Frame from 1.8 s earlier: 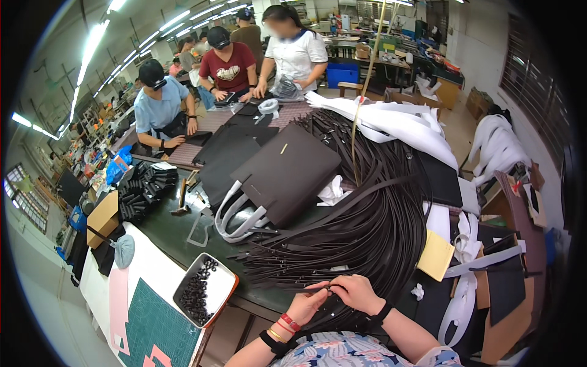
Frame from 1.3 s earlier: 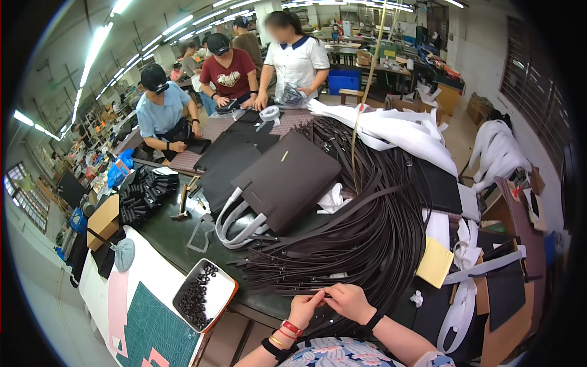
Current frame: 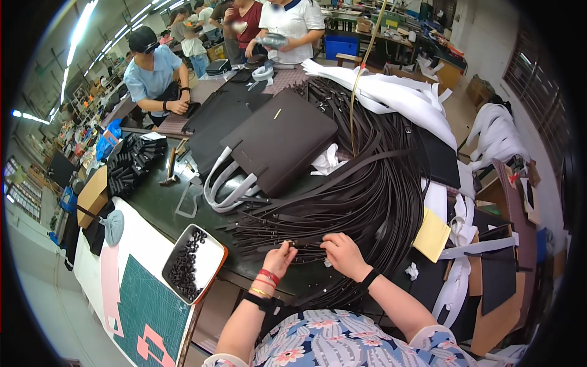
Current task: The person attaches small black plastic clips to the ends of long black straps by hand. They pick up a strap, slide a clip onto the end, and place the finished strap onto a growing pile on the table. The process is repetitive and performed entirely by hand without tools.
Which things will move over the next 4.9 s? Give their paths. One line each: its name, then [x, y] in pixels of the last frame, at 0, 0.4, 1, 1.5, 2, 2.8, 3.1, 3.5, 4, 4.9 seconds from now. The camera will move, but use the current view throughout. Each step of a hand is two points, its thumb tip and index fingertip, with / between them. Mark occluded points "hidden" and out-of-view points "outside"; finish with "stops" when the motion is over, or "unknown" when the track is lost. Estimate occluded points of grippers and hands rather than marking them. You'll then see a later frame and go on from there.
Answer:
long black strap: [307, 244] [295, 252] hidden hidden hidden hidden hidden hidden hidden hidden
long black strap: hidden hidden [314, 275] [313, 276] [314, 255] [313, 270] [311, 273] [310, 269] [299, 258] [315, 267]
small black plastic clip: hidden hidden hidden hidden [294, 247] [305, 266] [304, 271] [298, 263] [314, 261] [315, 266]
left hand: [285, 242]/[290, 246] [276, 248]/[282, 252] [211, 249]/[212, 245] [216, 243]/[216, 239] [293, 258]/[290, 242] [300, 271]/[301, 261] [298, 272]/[298, 263] [291, 263]/[290, 254] [309, 260]/[312, 258] [305, 260]/[307, 268]
right hand: [329, 254]/[324, 248] [311, 284]/[311, 282] [318, 280]/[311, 274] [315, 281]/[312, 274] [325, 263]/[324, 268] [318, 274]/[318, 274] [314, 278]/[315, 278] [315, 281]/[319, 269] [315, 270]/[315, 261] [317, 275]/[319, 265]

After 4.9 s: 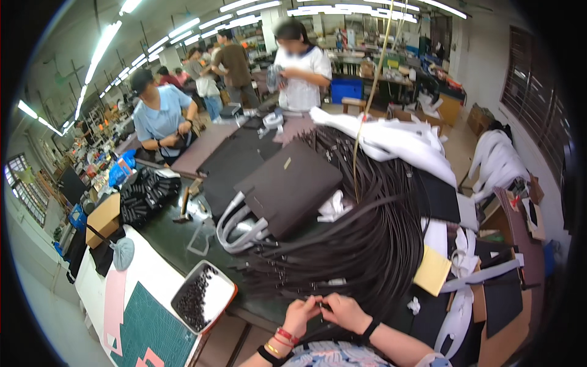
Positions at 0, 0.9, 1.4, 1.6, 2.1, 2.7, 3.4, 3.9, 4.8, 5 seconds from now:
long black strap: [321, 304] [322, 293] [304, 284] hidden hidden hidden hidden hidden hidden hidden
long black strap: hidden hidden [316, 309] [317, 309] [325, 310] [309, 291] [320, 298] [307, 291] [317, 296] [317, 295]
small black plastic clip: hidden hidden hidden hidden hidden [255, 281] [315, 297] [323, 292] [328, 297] [328, 297]
left hand: [312, 298]/[314, 305] [302, 283]/[305, 287] [288, 279]/[287, 281] [280, 284]/[285, 289] [214, 288]/[214, 286] [252, 286]/[252, 278] [311, 304]/[313, 294] [317, 297]/[319, 290] [311, 292]/[319, 295] [309, 292]/[318, 294]
right hand: [323, 311]/[325, 303] [326, 319]/[324, 318] [324, 317]/[321, 310] [325, 314]/[324, 310] [330, 316]/[329, 310] [319, 297]/[320, 294] [317, 303]/[320, 301] [326, 299]/[324, 285] [323, 302]/[325, 293] [323, 302]/[325, 292]

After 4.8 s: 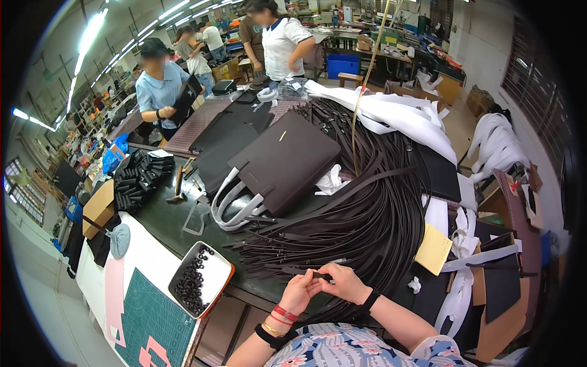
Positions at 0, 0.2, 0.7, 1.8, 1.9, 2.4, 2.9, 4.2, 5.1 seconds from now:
long black strap: [315, 274] [314, 274] [307, 260] hidden hidden hidden hidden hidden hidden
long black strap: hidden hidden hidden [332, 272] [325, 271] [318, 270] [323, 272] [327, 262] [326, 258]
small black plastic clip: hidden hidden hidden hidden [260, 259] [312, 267] [314, 267] [334, 265] hidden
left hand: [308, 270]/[317, 274] [306, 270]/[316, 273] [297, 255]/[295, 269] [225, 260]/[224, 252] [254, 264]/[254, 254] [305, 268]/[310, 262] [306, 271]/[305, 265] [317, 258]/[319, 262] [310, 255]/[315, 260]
right hand: [321, 282]/[323, 271] [321, 281]/[323, 271] [340, 291]/[340, 290] [337, 281]/[338, 277] [331, 276]/[330, 274] [321, 272]/[323, 273] [324, 276]/[326, 279] [333, 269]/[337, 261] [341, 268]/[340, 250]

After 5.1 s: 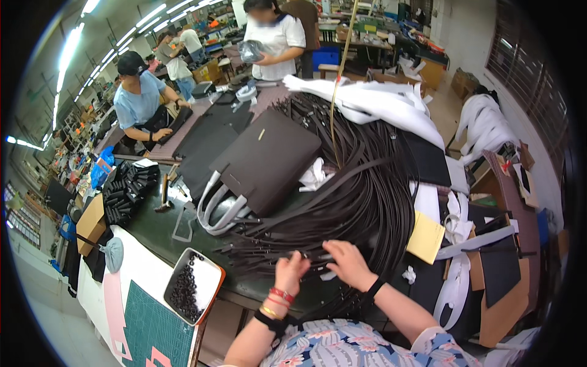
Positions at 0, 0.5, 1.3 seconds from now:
left hand: [298, 253]/[304, 258] [291, 251]/[291, 265] [200, 284]/[201, 285]
right hand: [331, 265]/[328, 247] [338, 283]/[338, 283] [328, 280]/[333, 279]

